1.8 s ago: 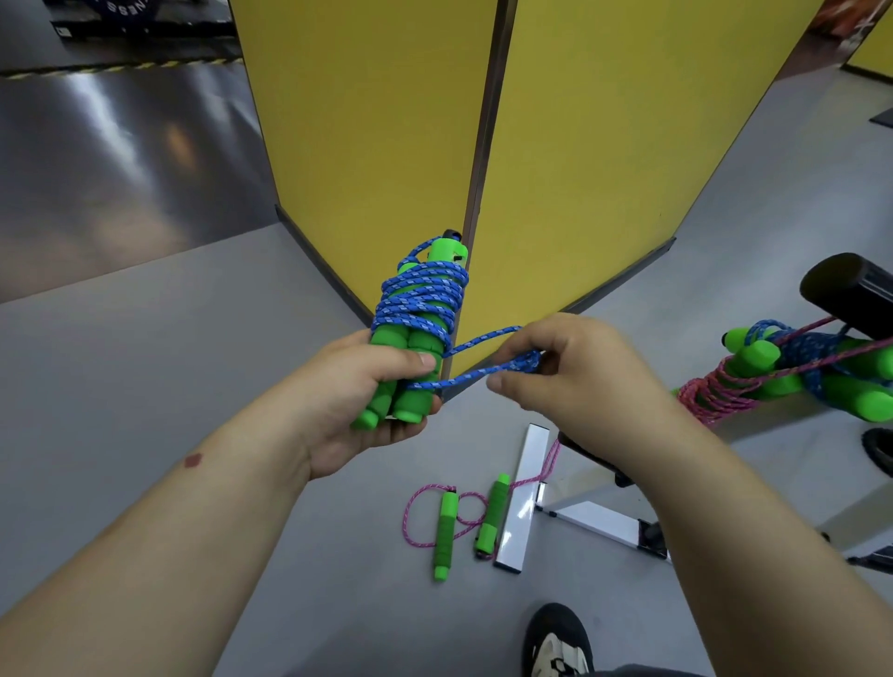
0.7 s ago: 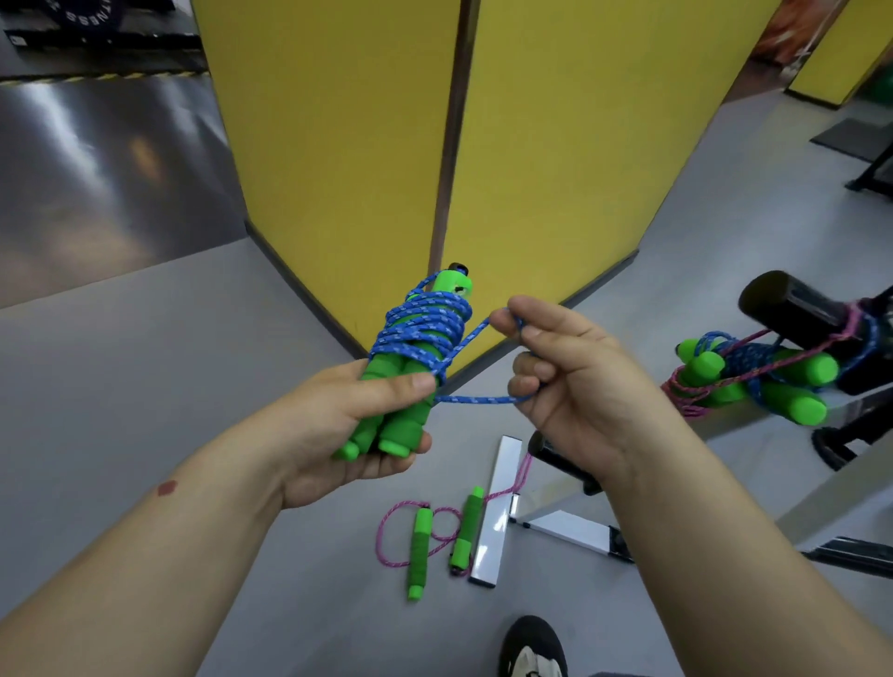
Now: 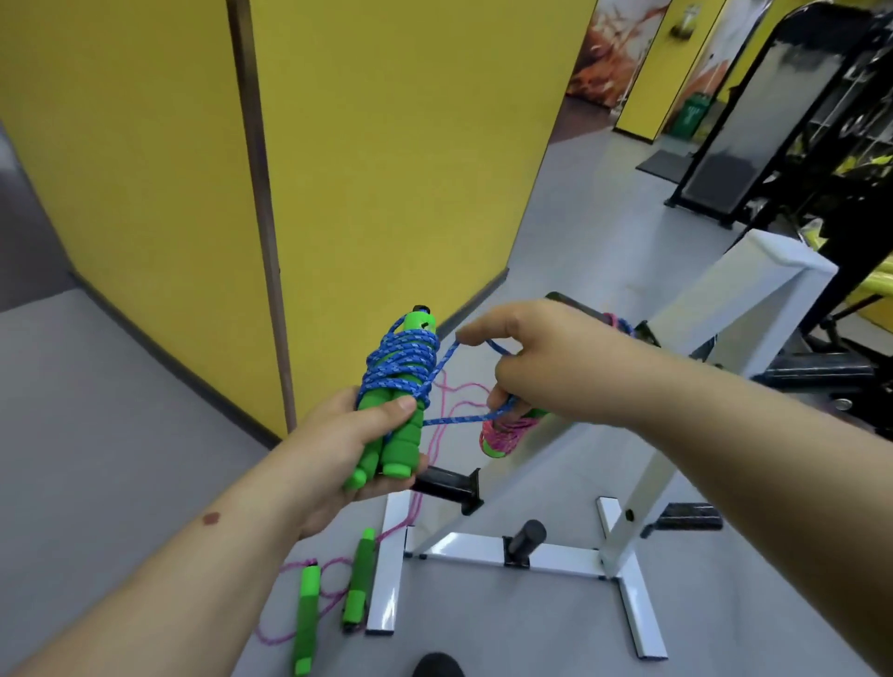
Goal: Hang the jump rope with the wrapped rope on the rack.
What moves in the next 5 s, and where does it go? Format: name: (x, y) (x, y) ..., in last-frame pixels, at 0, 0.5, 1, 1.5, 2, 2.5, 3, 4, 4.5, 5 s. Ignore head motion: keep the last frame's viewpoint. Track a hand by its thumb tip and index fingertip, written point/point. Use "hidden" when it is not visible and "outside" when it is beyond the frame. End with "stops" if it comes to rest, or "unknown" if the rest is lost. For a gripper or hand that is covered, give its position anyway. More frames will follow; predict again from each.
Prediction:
blue jump rope with green handles: (399, 377) (367, 458) (395, 481) (427, 511) (424, 509) (425, 512) (415, 513) (401, 506) stops
left hand: (414, 399)/(412, 398) (381, 471)/(376, 476) (416, 492)/(415, 500) (444, 522)/(434, 512) (443, 528)/(430, 514) (446, 548)/(426, 518) (437, 551)/(415, 515) (429, 552)/(408, 503) stops
right hand: (522, 358)/(455, 336) (425, 462)/(412, 441) (448, 489)/(440, 477) (482, 507)/(469, 482) (484, 509)/(465, 490) (477, 507)/(461, 481) (475, 496)/(464, 465) (421, 523)/(420, 526) (409, 520)/(417, 522) (412, 508)/(415, 515)

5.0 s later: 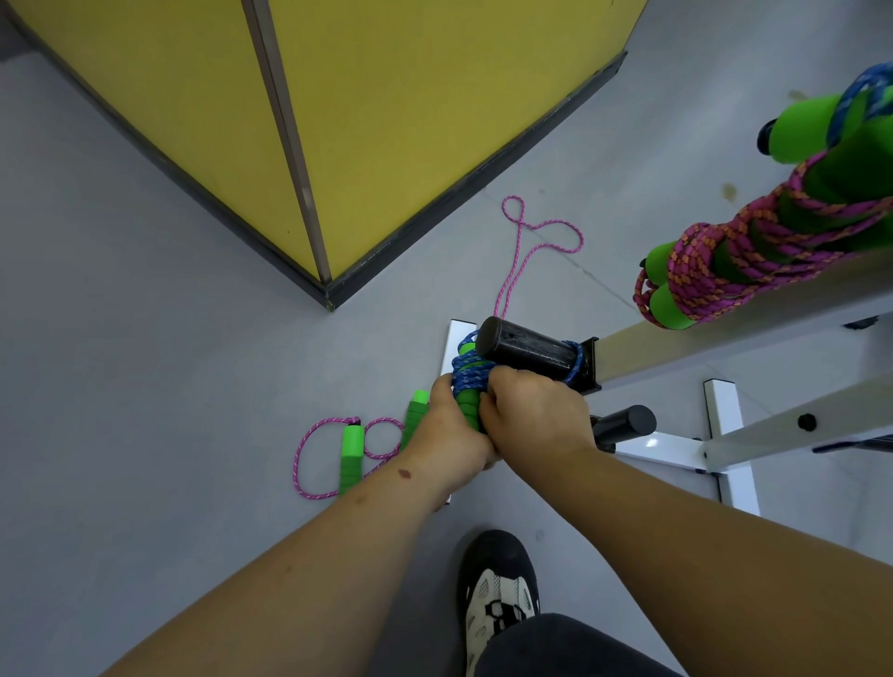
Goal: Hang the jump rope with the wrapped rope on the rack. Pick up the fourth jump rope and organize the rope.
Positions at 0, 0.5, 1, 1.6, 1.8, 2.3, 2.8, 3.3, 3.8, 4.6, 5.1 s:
blue jump rope with green handles: (469, 380) (466, 379) (480, 389) (485, 386) (490, 387) (502, 386) (503, 383) (504, 384) (506, 384) (486, 397) (472, 406)
pink jump rope with green handles: (384, 440) (384, 440) (384, 440) (384, 440) (384, 440) (384, 440) (384, 440) (384, 440) (384, 440) (384, 440) (373, 456)
left hand: (505, 447)/(478, 380) (508, 455)/(488, 394) (513, 457)/(496, 422) (524, 451)/(495, 418) (520, 444)/(490, 416) (519, 432)/(488, 403) (532, 437)/(489, 383) (527, 420)/(497, 372) (543, 412)/(510, 374) (380, 415)/(365, 349) (339, 489)/(345, 439)
right hand: (491, 384)/(496, 394) (510, 426)/(507, 411) (507, 412)/(520, 408) (513, 389)/(525, 386) (565, 391)/(560, 361) (587, 399)/(572, 378) (576, 392)/(564, 369) (573, 389)/(566, 364) (569, 392)/(561, 365) (414, 390)/(404, 348) (391, 470)/(390, 438)

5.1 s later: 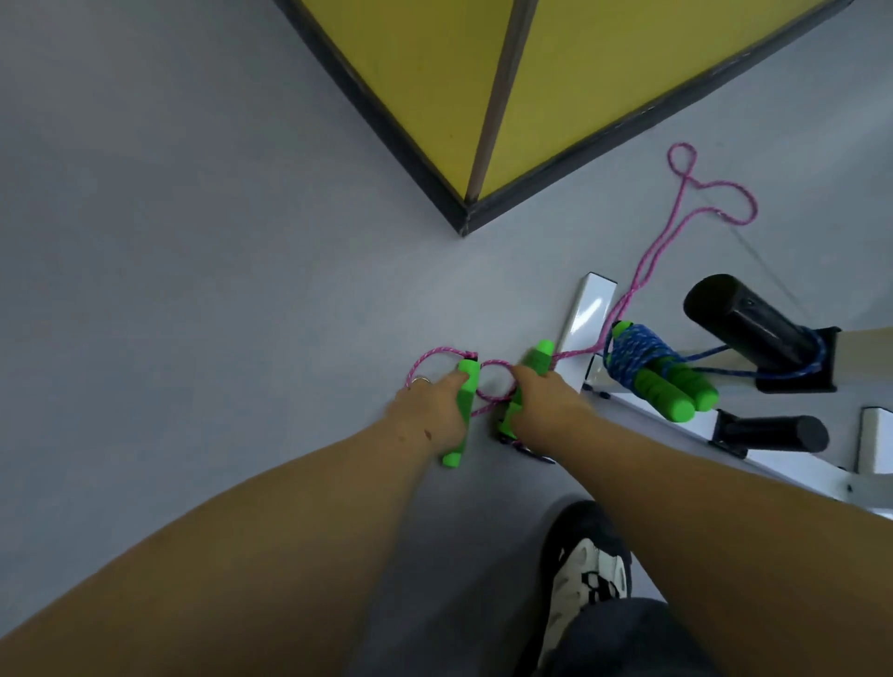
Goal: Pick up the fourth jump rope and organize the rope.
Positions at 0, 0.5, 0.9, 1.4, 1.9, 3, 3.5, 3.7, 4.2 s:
pink jump rope with green handles: (494, 396) (489, 385) (474, 308) (488, 77) hidden hidden hidden hidden hidden
left hand: (455, 420)/(465, 372) (458, 416)/(463, 398) (461, 324)/(483, 296) (384, 169)/(472, 21) unknown
right hand: (514, 415)/(512, 383) (504, 425)/(504, 410) (477, 348)/(473, 345) (501, 197)/(555, 48) unknown

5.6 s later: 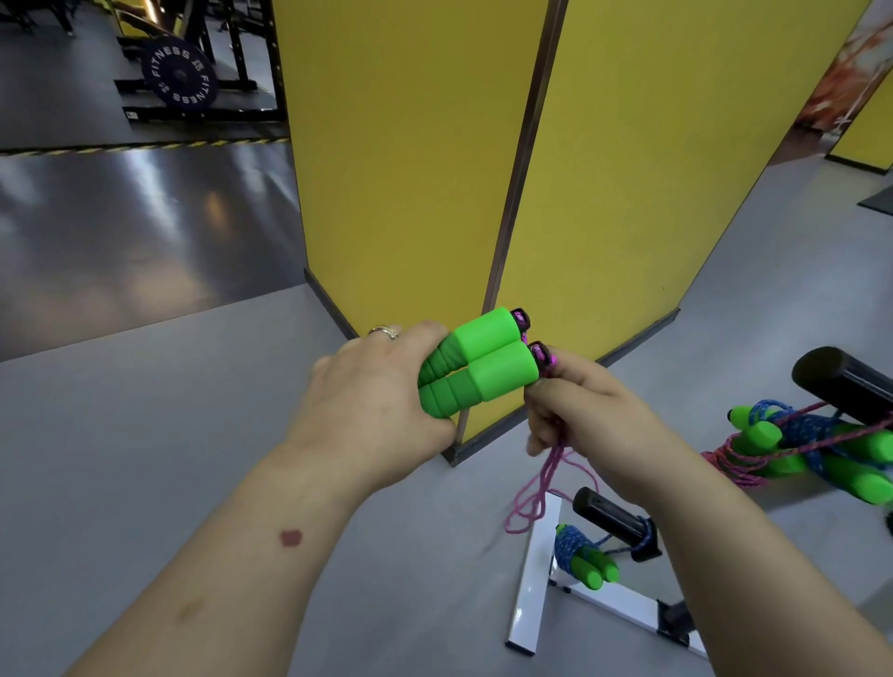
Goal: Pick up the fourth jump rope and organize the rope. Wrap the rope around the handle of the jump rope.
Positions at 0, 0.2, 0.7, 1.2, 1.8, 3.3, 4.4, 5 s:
pink jump rope with green handles: (472, 366) (466, 353) (447, 397) (466, 339) (465, 433) (478, 406) (420, 271) (429, 330)
left hand: (438, 413)/(444, 354) (419, 391)/(444, 306) (380, 423)/(424, 371) (428, 397)/(447, 368) (400, 448)/(437, 439) (420, 426)/(441, 373) (371, 288)/(370, 283) (383, 340)/(368, 303)
right hand: (528, 388)/(517, 396) (538, 376)/(533, 392) (477, 447)/(519, 468) (484, 362)/(487, 384) (465, 391)/(473, 384) (472, 330)/(477, 335) (437, 401)/(440, 411) (486, 376)/(486, 389)

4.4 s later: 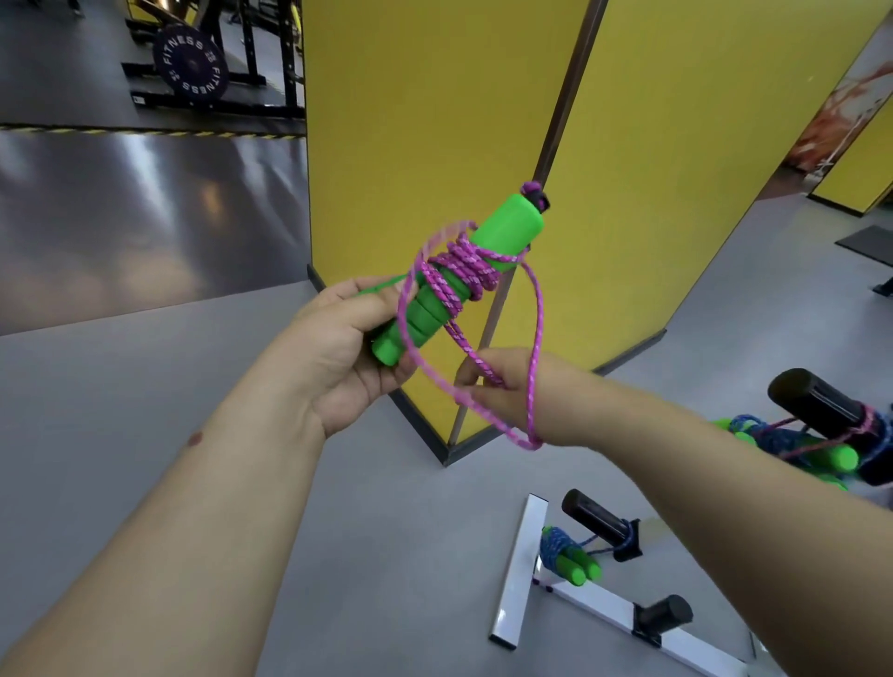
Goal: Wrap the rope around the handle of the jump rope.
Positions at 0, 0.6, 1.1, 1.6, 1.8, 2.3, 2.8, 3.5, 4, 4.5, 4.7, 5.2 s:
pink jump rope with green handles: (455, 276) (458, 329) (435, 384) (427, 463) (482, 365) (456, 382) (436, 285) (455, 347) (508, 409) (498, 279) (490, 294) (502, 293)
left hand: (414, 288)/(409, 283) (425, 334)/(413, 301) (406, 379)/(402, 341) (406, 441)/(423, 401) (425, 371)/(435, 321) (431, 381)/(420, 345) (408, 292)/(394, 295) (439, 342)/(427, 323) (466, 372)/(479, 339) (440, 304)/(451, 302) (436, 312)/(433, 317) (446, 321)/(440, 326)
right hand: (460, 393)/(461, 402) (500, 375)/(500, 387) (522, 371)/(506, 371) (484, 286)/(501, 307) (488, 321)/(491, 348) (438, 332)/(457, 329) (429, 386)/(431, 419) (480, 349)/(493, 366) (479, 315)/(472, 305) (463, 359)/(451, 360) (452, 378)/(448, 373) (457, 393)/(454, 378)

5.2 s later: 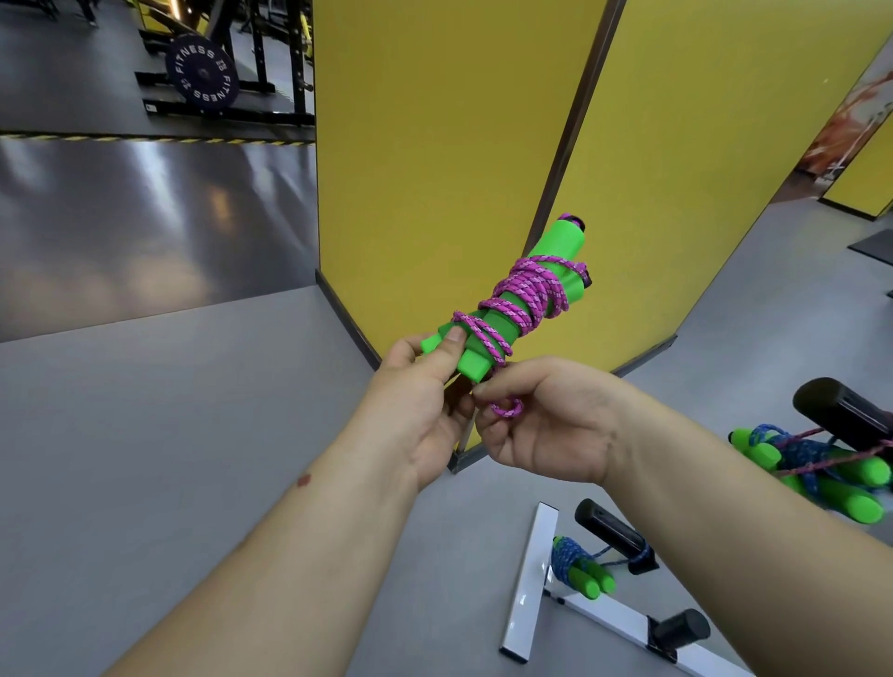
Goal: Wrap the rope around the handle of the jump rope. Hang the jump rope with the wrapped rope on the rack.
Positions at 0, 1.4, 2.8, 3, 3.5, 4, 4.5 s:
pink jump rope with green handles: (519, 300) (470, 338) (546, 491) (554, 500) (560, 511) stops
left hand: (461, 328)/(454, 333) (464, 372)/(418, 321) (547, 481)/(548, 470) (555, 488)/(557, 481) (565, 507)/(566, 498) (567, 505)/(562, 503) (573, 504)/(564, 505)
right hand: (473, 403)/(470, 387) (496, 392)/(489, 387) (587, 490)/(550, 484) (594, 494)/(558, 487) (589, 499)/(563, 498) (600, 497)/(576, 500) (596, 511)/(582, 500)

